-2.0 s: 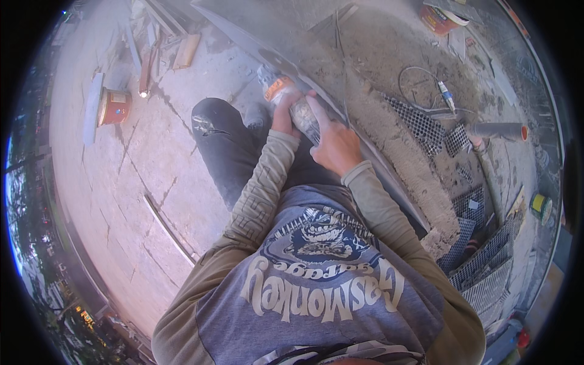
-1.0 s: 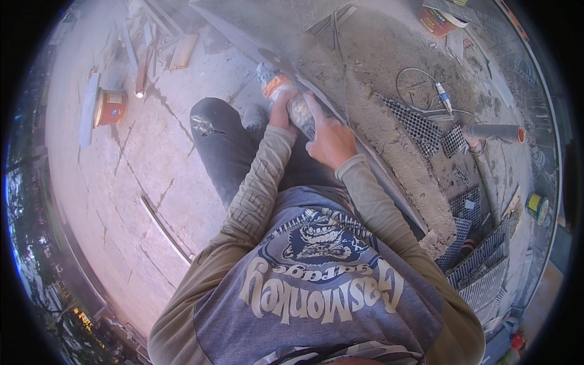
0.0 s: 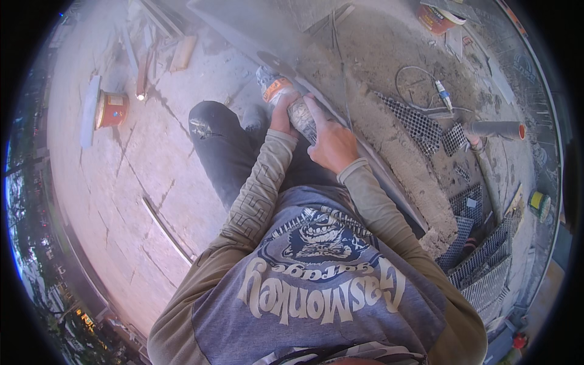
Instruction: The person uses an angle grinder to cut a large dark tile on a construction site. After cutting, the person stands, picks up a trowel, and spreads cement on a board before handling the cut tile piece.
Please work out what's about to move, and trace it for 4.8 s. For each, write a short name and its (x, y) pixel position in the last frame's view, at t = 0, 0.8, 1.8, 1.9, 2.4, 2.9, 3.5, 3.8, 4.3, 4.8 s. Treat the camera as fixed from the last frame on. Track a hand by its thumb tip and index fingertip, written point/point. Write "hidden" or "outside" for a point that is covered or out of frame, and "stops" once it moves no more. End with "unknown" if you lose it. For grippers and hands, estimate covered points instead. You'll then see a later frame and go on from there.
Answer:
orange and grey angle grinder: (287, 99) (290, 102) (288, 101) (285, 96) (258, 67) (280, 86) (291, 102) (290, 104) stops
left hand: (291, 94)/(300, 93) (294, 97)/(302, 95) (291, 96)/(300, 93) (288, 90)/(296, 86) (246, 54)/(259, 50) (272, 74)/(280, 72) (297, 96)/(305, 95) (296, 97)/(302, 97) (299, 103)/(306, 103) (299, 100)/(306, 101)
right hand: (319, 145)/(312, 98) (322, 148)/(315, 101) (322, 149)/(315, 103) (320, 144)/(312, 96) (350, 81)/(363, 70) (427, 121)/(430, 111) (320, 148)/(317, 104) (321, 150)/(312, 106) stops

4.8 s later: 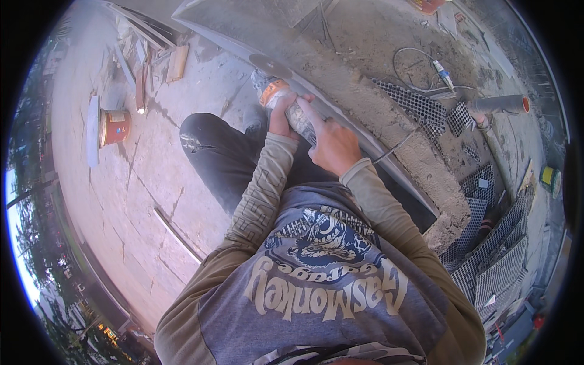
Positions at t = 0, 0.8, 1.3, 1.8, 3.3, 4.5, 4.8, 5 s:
orange and grey angle grinder: (285, 101) (287, 106) (286, 102) (288, 102) (289, 104) (293, 103) (295, 109) (297, 112)
left hand: (291, 95)/(299, 94) (292, 101)/(302, 99) (291, 96)/(298, 94) (291, 95)/(299, 92) (294, 99)/(302, 98) (295, 96)/(303, 94) (299, 103)/(309, 99) (301, 107)/(310, 103)
right hand: (319, 147)/(306, 100) (325, 151)/(310, 106) (323, 148)/(308, 100) (323, 146)/(309, 100) (326, 150)/(312, 103) (327, 149)/(315, 101) (332, 156)/(320, 109) (334, 159)/(321, 112)

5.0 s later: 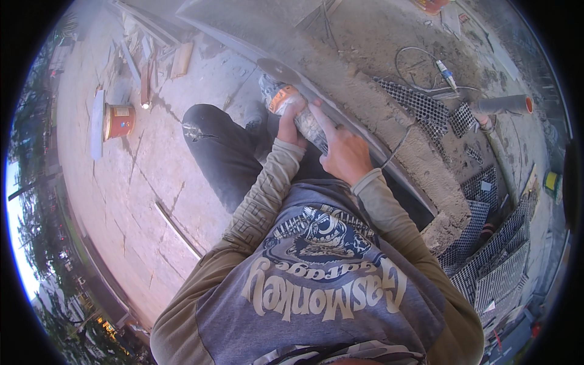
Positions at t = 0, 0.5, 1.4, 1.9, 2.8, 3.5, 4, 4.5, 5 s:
orange and grey angle grinder: (293, 107) (292, 102) (296, 107) (295, 103) (300, 109) (301, 113) (280, 107) (308, 25) outside
left hand: (298, 102)/(308, 99) (298, 96)/(309, 96) (303, 103)/(314, 101) (302, 98)/(310, 96) (308, 104)/(315, 103) (307, 107)/(315, 104) (281, 102)/(294, 99) (307, 46)/(318, 43) (239, 37)/(246, 33)
right hand: (328, 153)/(316, 106) (326, 146)/(315, 101) (332, 154)/(321, 107) (328, 149)/(318, 103) (334, 155)/(324, 109) (336, 157)/(326, 112) (320, 149)/(305, 106) (341, 79)/(345, 44) outside

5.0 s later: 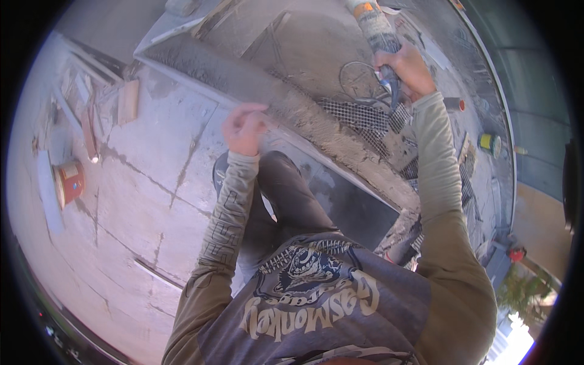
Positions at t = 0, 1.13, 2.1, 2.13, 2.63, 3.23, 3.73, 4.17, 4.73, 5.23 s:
orange and grey angle grinder: (374, 24) hidden (485, 4) (487, 7) (483, 41) (437, 86) (418, 88) (442, 83) stops
blue and white power plug with cord: (386, 84) (386, 84) (386, 84) (386, 84) (386, 84) (386, 84) (380, 76) (374, 46) stops
blue and white cable socket: (382, 77) (382, 77) (382, 77) (382, 77) (382, 77) (382, 77) (387, 85) (378, 51) stops
left hand: (256, 112)/(262, 108) (119, 250)/(128, 250) outside outside outside (376, 53)/(374, 53) (372, 73)/(374, 69) (366, 46)/(365, 44) stops

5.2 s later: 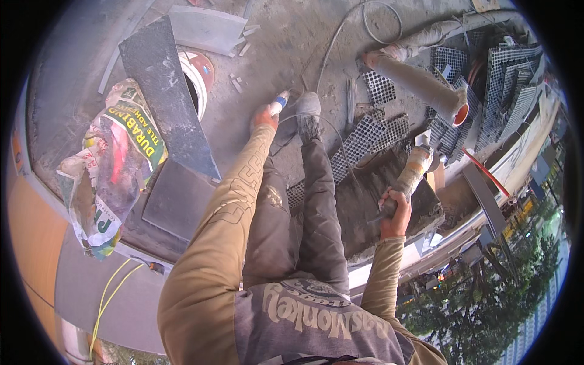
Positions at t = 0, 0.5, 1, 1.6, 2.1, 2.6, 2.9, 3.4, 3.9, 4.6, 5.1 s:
orange and grey angle grinder: (412, 173) (405, 170) (406, 158) (386, 184) (379, 182) (365, 166) (351, 147) (348, 94) (262, 8) outside outside
blue and white power plug with cord: (276, 107) (274, 109) (275, 113) (261, 119) (267, 103) (264, 98) (270, 102) (269, 115) (252, 93) stops
blue and white cable socket: (284, 97) (281, 104) (280, 103) (266, 104) (268, 96) (265, 92) (267, 94) (219, 81) stops
left hand: (276, 115)/(268, 105) (273, 116)/(268, 107) (279, 122)/(270, 114) (265, 131)/(254, 119) (265, 114)/(261, 106) (263, 106)/(254, 106) (270, 108)/(262, 111) (268, 123)/(257, 123) (246, 115)/(235, 109) (258, 162)/(252, 142) (254, 162)/(252, 144)
right hand: (394, 194)/(397, 187) (391, 188)/(392, 184) (391, 175)/(392, 171) (369, 195)/(375, 190) (366, 197)/(372, 191) (358, 189)/(363, 182) (349, 177)/(359, 166) (346, 135)/(358, 118) (276, 34)/(289, 11) (251, 10)/outside (282, 74)/(285, 48)

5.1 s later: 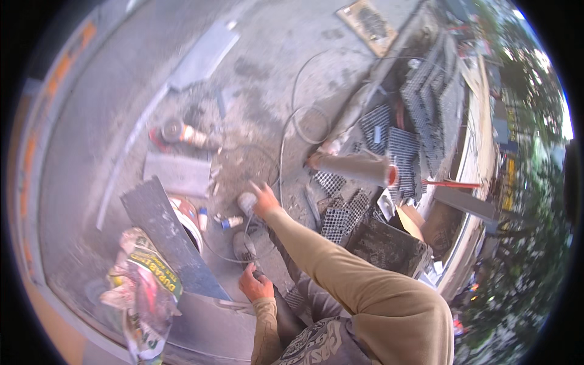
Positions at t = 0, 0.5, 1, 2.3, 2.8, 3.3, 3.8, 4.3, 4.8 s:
pointed metal trowel: hidden hidden hidden hidden (395, 31) (394, 26) (401, 21) (398, 29) (445, 19)
left hand: (258, 279)/(252, 266) (219, 307)/(214, 303) (223, 232)/(218, 227) outside outside outside outside outside outside
right hand: (258, 204)/(253, 182) (370, 289)/(369, 283) (351, 275)/(349, 267) (391, 101)/(391, 104) (382, 31)/(383, 39) (376, 33)/(373, 34) (383, 29)/(385, 33) (382, 37)/(382, 42) (432, 24)/(431, 33)

